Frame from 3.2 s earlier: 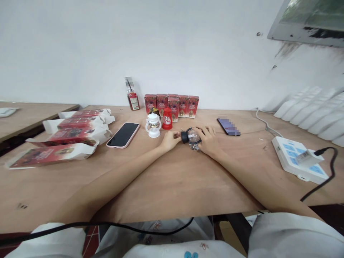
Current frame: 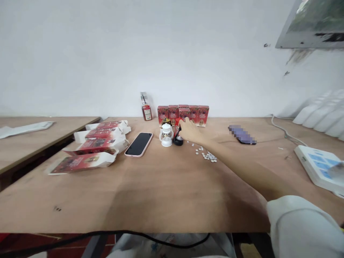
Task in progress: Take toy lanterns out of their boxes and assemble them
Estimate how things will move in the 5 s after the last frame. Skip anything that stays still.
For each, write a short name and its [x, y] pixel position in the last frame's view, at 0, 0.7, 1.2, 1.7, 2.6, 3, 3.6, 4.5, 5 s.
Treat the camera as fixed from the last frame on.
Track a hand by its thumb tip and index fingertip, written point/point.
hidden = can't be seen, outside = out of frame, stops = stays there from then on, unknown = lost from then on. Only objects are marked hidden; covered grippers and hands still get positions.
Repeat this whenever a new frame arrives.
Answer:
red lantern box: [184, 115] [184, 115] [184, 115] [192, 128] [177, 157] [175, 157] [170, 159] stops
right hand: [181, 131]/[179, 127] [187, 118]/[185, 109] [184, 109]/[187, 104] [208, 137]/[202, 131] [195, 146]/[187, 147] [194, 147]/[186, 146] [184, 155]/[180, 150] [189, 150]/[181, 147] [191, 149]/[181, 149]

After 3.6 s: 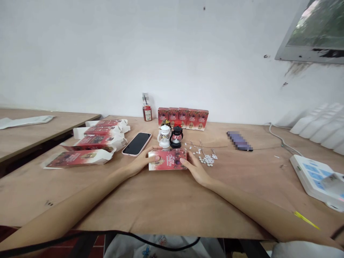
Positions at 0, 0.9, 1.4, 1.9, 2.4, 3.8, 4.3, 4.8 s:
red lantern box: [168, 160] [169, 159] [167, 160] [167, 159] [166, 156] [163, 154] [163, 154] [162, 150]
left hand: [160, 158]/[163, 148] [161, 161]/[163, 151] [160, 160]/[164, 150] [160, 159]/[163, 150] [157, 157]/[162, 151] [155, 149]/[160, 150] [154, 148]/[159, 149] [152, 145]/[158, 147]
right hand: [181, 157]/[178, 152] [186, 152]/[179, 149] [189, 151]/[179, 150] [183, 156]/[178, 153] [191, 150]/[179, 155] [185, 155]/[189, 167] [181, 162]/[181, 156] [183, 159]/[179, 148]

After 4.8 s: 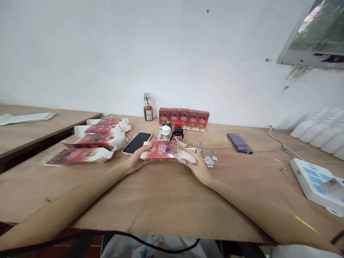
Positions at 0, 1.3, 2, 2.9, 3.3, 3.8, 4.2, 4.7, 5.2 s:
red lantern box: [162, 150] [164, 156] [169, 160] [158, 147] [151, 130] [160, 137] [163, 139] [177, 140] [189, 148]
gold toy lantern: hidden hidden hidden [197, 148] [194, 159] [185, 161] [176, 172] [174, 175] [174, 175]
wire lantern handle: hidden hidden hidden hidden hidden [176, 156] [167, 172] [165, 175] [165, 175]
left hand: [153, 145]/[158, 147] [157, 150]/[159, 149] [160, 160]/[162, 149] [150, 145]/[152, 141] [138, 135]/[148, 137] [147, 138]/[157, 146] [149, 140]/[160, 148] [165, 147]/[170, 145] [175, 157]/[171, 140]
right hand: [182, 159]/[180, 149] [180, 163]/[177, 159] [184, 158]/[184, 159] [212, 146]/[211, 149] [208, 147]/[206, 148] [191, 158]/[188, 147] [174, 184]/[171, 162] [181, 164]/[177, 157] [184, 157]/[183, 149]

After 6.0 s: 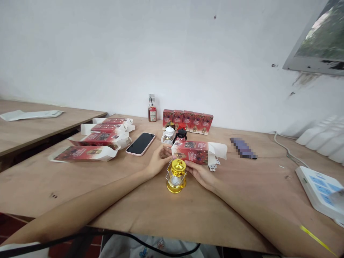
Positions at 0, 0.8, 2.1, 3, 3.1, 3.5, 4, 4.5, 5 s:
red lantern box: [191, 151] [193, 151] [195, 148] [198, 149] [199, 149] [200, 149] [196, 148] [189, 150] [177, 138]
left hand: [177, 157]/[172, 149] [176, 159]/[171, 161] [168, 169]/[176, 166] [168, 161]/[176, 155] [166, 160]/[175, 153] [163, 157]/[172, 146] [174, 164]/[176, 141] [176, 162]/[178, 141] [163, 149]/[169, 136]
right hand: [185, 162]/[183, 158] [189, 160]/[185, 153] [195, 155]/[190, 149] [195, 152]/[191, 147] [196, 151]/[191, 148] [196, 151]/[192, 149] [191, 156]/[189, 149] [185, 163]/[181, 158] [189, 161]/[181, 156]

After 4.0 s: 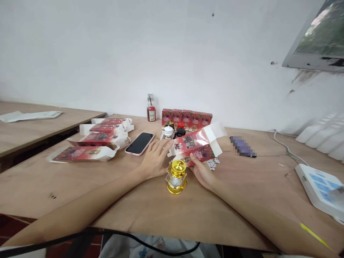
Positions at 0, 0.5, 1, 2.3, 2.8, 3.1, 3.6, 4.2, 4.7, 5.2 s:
red lantern box: [195, 147] [187, 149] [176, 138] [103, 127] stops
gold toy lantern: [177, 177] [177, 177] [177, 177] [177, 177] [177, 178] [181, 170] [186, 159] [176, 152] [176, 157] [177, 162]
wire lantern handle: [168, 177] [168, 177] [168, 177] [168, 177] [168, 176] [174, 170] [183, 162] [192, 153] [193, 155] [194, 167]
left hand: [173, 163]/[175, 140] [175, 161]/[176, 140] [161, 148]/[167, 135] [134, 127]/[133, 128] unknown
right hand: [190, 155]/[188, 148] [184, 163]/[180, 158] [188, 160]/[180, 156] [189, 163]/[180, 156] [176, 196]/[171, 173] unknown

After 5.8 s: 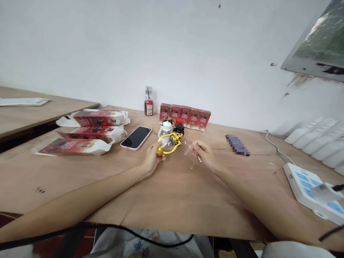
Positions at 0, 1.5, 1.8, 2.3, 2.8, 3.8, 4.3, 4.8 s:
wire lantern handle: [191, 155] [199, 148] [197, 150] [197, 150] [197, 150] [198, 150] [201, 149] hidden
right hand: [196, 141]/[194, 148] [198, 151]/[198, 149] [193, 147]/[193, 147] [195, 152]/[193, 147] [194, 151]/[194, 147] [198, 153]/[198, 145] [198, 146]/[200, 147] [204, 162]/[201, 159]

